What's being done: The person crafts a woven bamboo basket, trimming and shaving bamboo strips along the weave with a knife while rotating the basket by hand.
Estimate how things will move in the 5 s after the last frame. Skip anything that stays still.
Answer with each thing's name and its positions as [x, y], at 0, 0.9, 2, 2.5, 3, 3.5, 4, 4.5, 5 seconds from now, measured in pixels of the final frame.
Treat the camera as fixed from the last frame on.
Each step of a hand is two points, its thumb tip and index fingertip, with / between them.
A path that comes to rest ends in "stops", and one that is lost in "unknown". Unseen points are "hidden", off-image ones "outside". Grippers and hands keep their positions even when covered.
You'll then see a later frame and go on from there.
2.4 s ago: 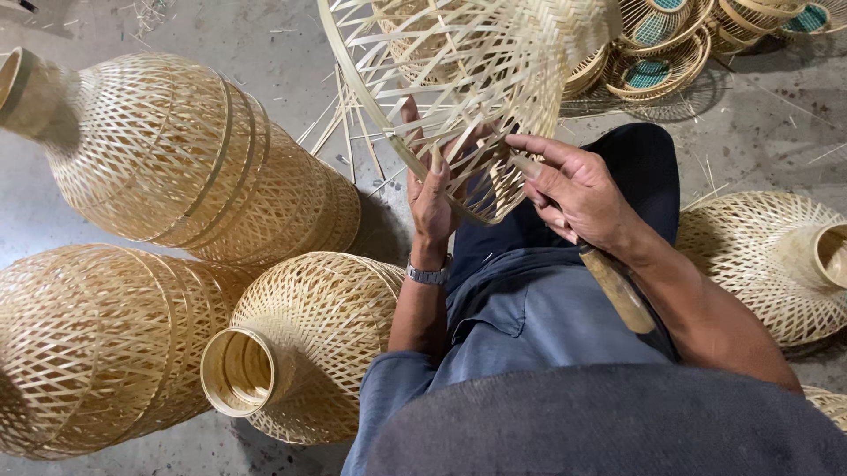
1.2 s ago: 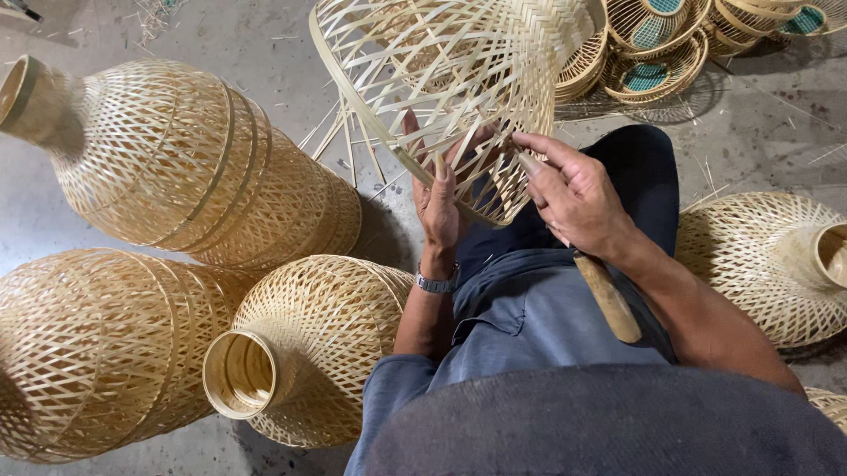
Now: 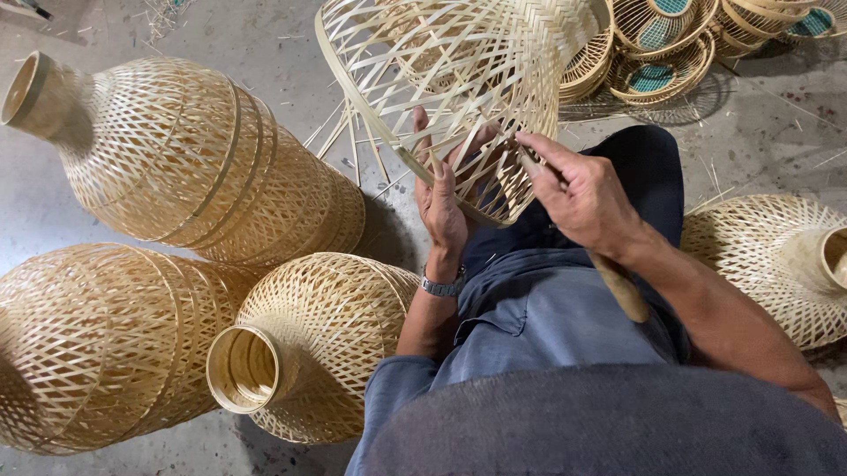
bell-shaped open-weave bamboo basket: [461, 77] [449, 76] [443, 78] [445, 78] [438, 85] [442, 88] [438, 88] [470, 100] [461, 97]
knife with wooden handle: [588, 242] [578, 249] [557, 242] [553, 242] [554, 246] [581, 239] [590, 236] [563, 246] [565, 250]
left hand: [440, 164]/[420, 114] [396, 148]/[401, 107] [394, 150]/[401, 102] [400, 147]/[403, 99] [461, 176]/[448, 129] [457, 174]/[452, 134] [449, 167]/[448, 124] [425, 162]/[432, 117] [429, 164]/[435, 118]
right hand: [533, 170]/[521, 135] [524, 177]/[524, 132] [507, 169]/[507, 125] [509, 164]/[507, 123] [513, 172]/[504, 130] [511, 178]/[500, 131] [518, 166]/[512, 121] [507, 177]/[513, 119] [506, 177]/[513, 119]

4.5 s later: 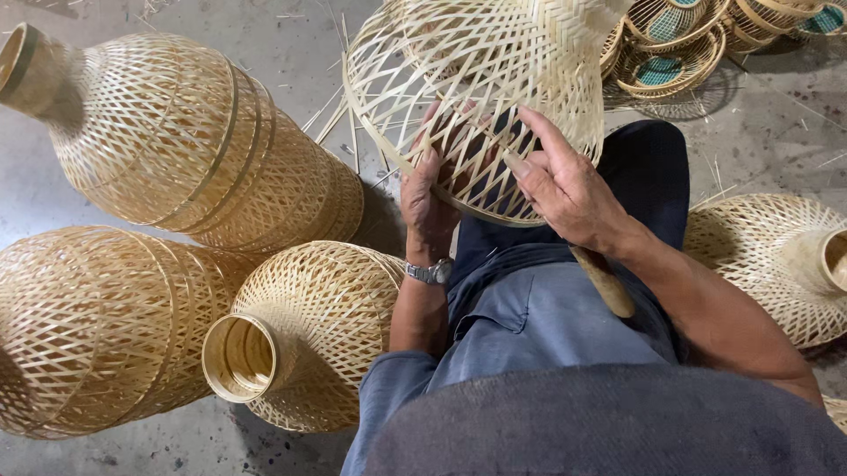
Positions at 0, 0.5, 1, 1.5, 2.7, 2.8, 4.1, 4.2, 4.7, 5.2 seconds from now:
bell-shaped open-weave bamboo basket: [479, 86] [470, 82] [462, 81] [465, 81] [423, 71] [425, 72] [449, 77] [450, 76] [449, 75] [438, 67]
knife with wooden handle: [570, 239] [572, 243] [605, 217] [571, 246] [548, 230] [550, 232] [558, 236] [560, 237] [569, 238] [561, 238]
left hand: [431, 150]/[438, 103] [435, 152]/[442, 104] [414, 158]/[419, 102] [412, 152]/[421, 98] [445, 149]/[432, 107] [444, 149]/[434, 106] [403, 147]/[427, 98] [404, 147]/[427, 97] [413, 150]/[435, 96] [430, 150]/[447, 100]
right hand: [516, 167]/[523, 108] [515, 167]/[524, 107] [572, 128]/[573, 74] [511, 176]/[520, 108] [512, 161]/[510, 112] [517, 157]/[511, 109] [501, 166]/[504, 106] [501, 165]/[504, 106] [510, 158]/[511, 109] [511, 162]/[513, 108]

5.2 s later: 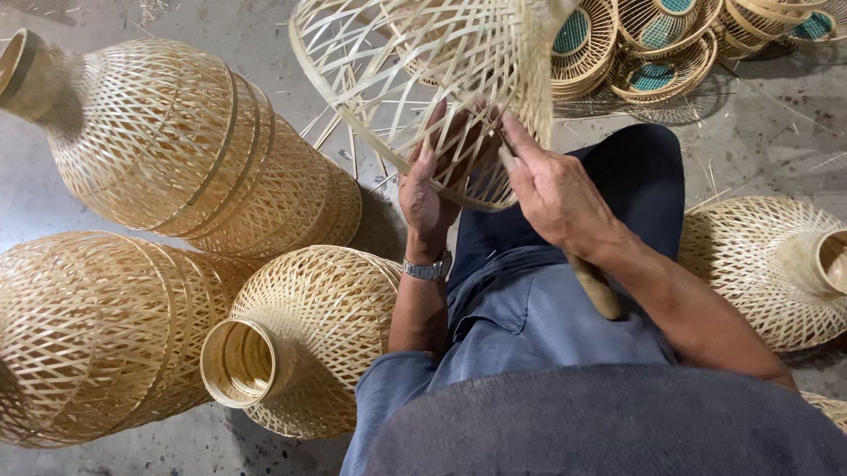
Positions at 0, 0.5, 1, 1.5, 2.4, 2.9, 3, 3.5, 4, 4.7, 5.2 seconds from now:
bell-shaped open-weave bamboo basket: [437, 71] [425, 70] [444, 78] [471, 92] [455, 82] [428, 70] [432, 72] [448, 79] [451, 87] stops
knife with wooden handle: [560, 241] [577, 222] [629, 199] [598, 235] [578, 245] [560, 239] [560, 236] [576, 228] [596, 211] [601, 194] [612, 200]
left hand: [429, 153]/[446, 103] [448, 154]/[450, 110] [412, 160]/[425, 114] [397, 147]/[419, 100] [406, 152]/[423, 102] [428, 152]/[436, 106] [431, 153]/[437, 105] [439, 163]/[440, 114] [455, 159]/[453, 111] [450, 153]/[442, 110] [420, 149]/[416, 101]
right hand: [509, 165]/[511, 111] [515, 157]/[509, 111] [552, 132]/[538, 90] [534, 171]/[530, 112] [516, 174]/[517, 119] [510, 164]/[510, 128] [512, 162]/[511, 127] [517, 160]/[512, 122] [523, 166]/[510, 125] [526, 161]/[499, 114] [562, 123]/[547, 90]

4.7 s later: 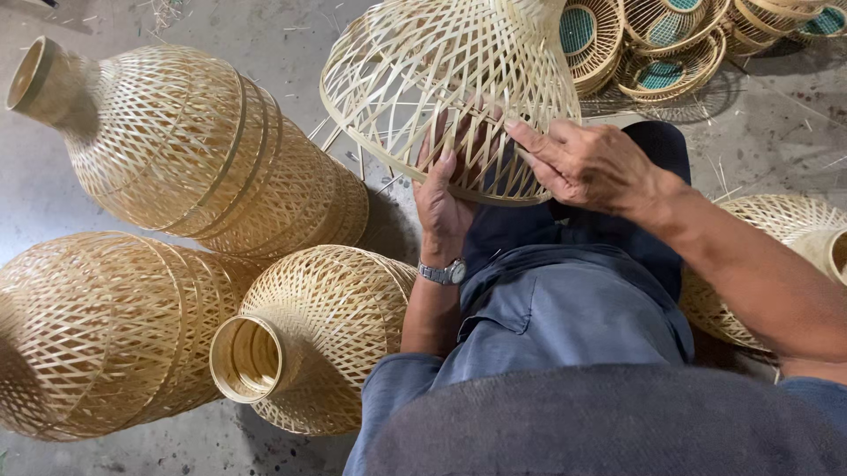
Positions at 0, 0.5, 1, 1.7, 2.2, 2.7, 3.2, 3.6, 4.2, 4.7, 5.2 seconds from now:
bell-shaped open-weave bamboo basket: [454, 85] [458, 85] [471, 83] [462, 82] [403, 73] [415, 81] [450, 90] [442, 87] [490, 74] [544, 74] [555, 81]
knife with wooden handle: [602, 192] [614, 198] [593, 230] [585, 230] [570, 231] [565, 217] [590, 207] [586, 206] [582, 168] [606, 164] [591, 166]
left hand: [452, 153]/[444, 111] [422, 149]/[418, 102] [422, 153]/[421, 101] [431, 159]/[431, 105] [462, 163]/[445, 125] [448, 158]/[432, 119] [426, 155]/[413, 110] [421, 156]/[414, 113] [420, 104]/[452, 76] [434, 86]/[498, 75] [423, 103]/[491, 75]
right hand: [527, 160]/[499, 113] [562, 121]/[547, 89] [525, 169]/[523, 104] [518, 167]/[510, 110] [511, 156]/[511, 114] [531, 127]/[515, 98] [519, 156]/[521, 101] [510, 172]/[517, 106] [503, 172]/[494, 150] [524, 143]/[520, 139] [520, 158]/[509, 148]

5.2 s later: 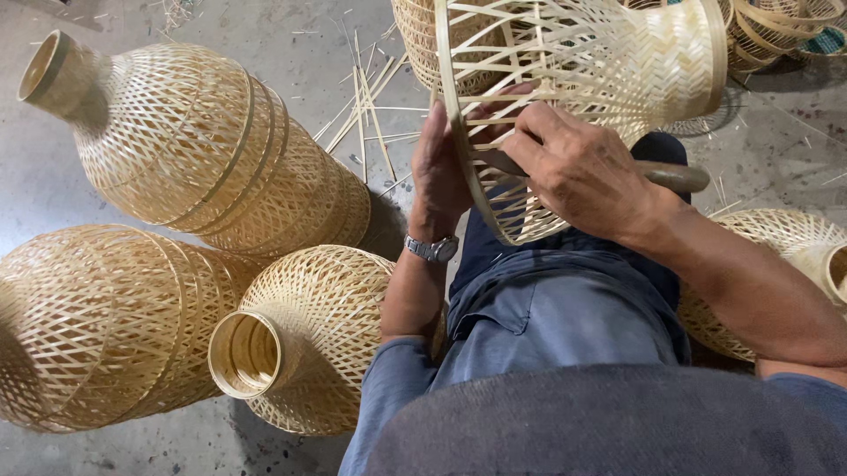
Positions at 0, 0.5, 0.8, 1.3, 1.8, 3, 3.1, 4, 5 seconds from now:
bell-shaped open-weave bamboo basket: [562, 86] [582, 97] [593, 105] [598, 100] [598, 119] [569, 110] [570, 110] [533, 100] [500, 96]
knife with wooden handle: [596, 168] [602, 174] [592, 172] [618, 158] [606, 137] [582, 219] [583, 220] [611, 211] [577, 236]
left hand: [434, 102]/[501, 79] [443, 100]/[511, 85] [451, 123]/[511, 121] [494, 183]/[481, 124] [491, 155]/[474, 112] [446, 136]/[440, 97] [448, 136]/[440, 97] [434, 143]/[430, 105] [449, 152]/[436, 115]
right hand: [527, 158]/[517, 149] [526, 157]/[525, 155] [518, 170]/[515, 156] [517, 166]/[520, 165] [506, 135]/[516, 127] [512, 194]/[518, 165] [511, 195]/[517, 160] [599, 158]/[565, 130] [531, 186]/[536, 128]

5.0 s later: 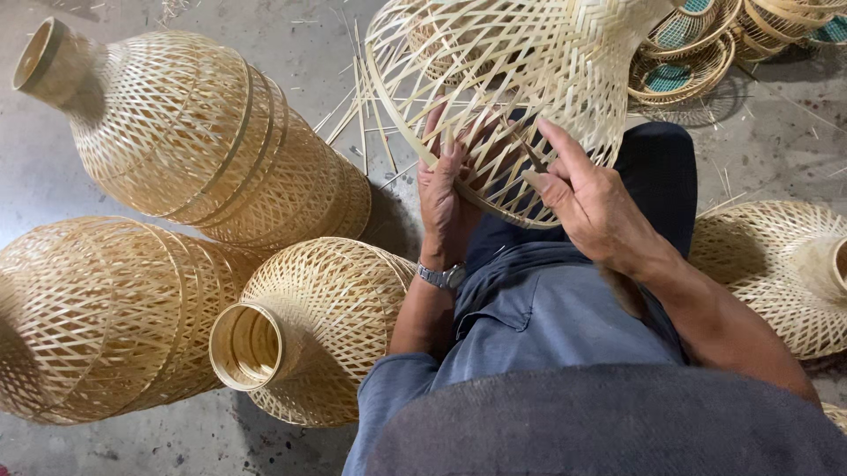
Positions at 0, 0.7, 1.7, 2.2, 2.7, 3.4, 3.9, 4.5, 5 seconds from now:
bell-shaped open-weave bamboo basket: [506, 86] [496, 79] [461, 69] [432, 65] [419, 40] [481, 25] [514, 21] [496, 13] [523, 28]
knife with wooden handle: [582, 231] [579, 238] [582, 242] [575, 232] [580, 191] [599, 140] [579, 154] [581, 143] [588, 139]
left hand: [453, 144]/[439, 105] [459, 145]/[446, 102] [481, 160]/[462, 119] [494, 157]/[466, 117] [481, 131]/[454, 93] [469, 99]/[449, 72] [468, 85]/[452, 55] [457, 78]/[441, 51] [438, 84]/[437, 59]
right hand: [536, 180]/[543, 120] [530, 174]/[534, 124] [536, 167]/[536, 116] [541, 151]/[531, 113] [529, 112]/[516, 74] [568, 54]/[563, 23] [528, 89]/[541, 33] [537, 74]/[523, 46] [536, 82]/[543, 30]

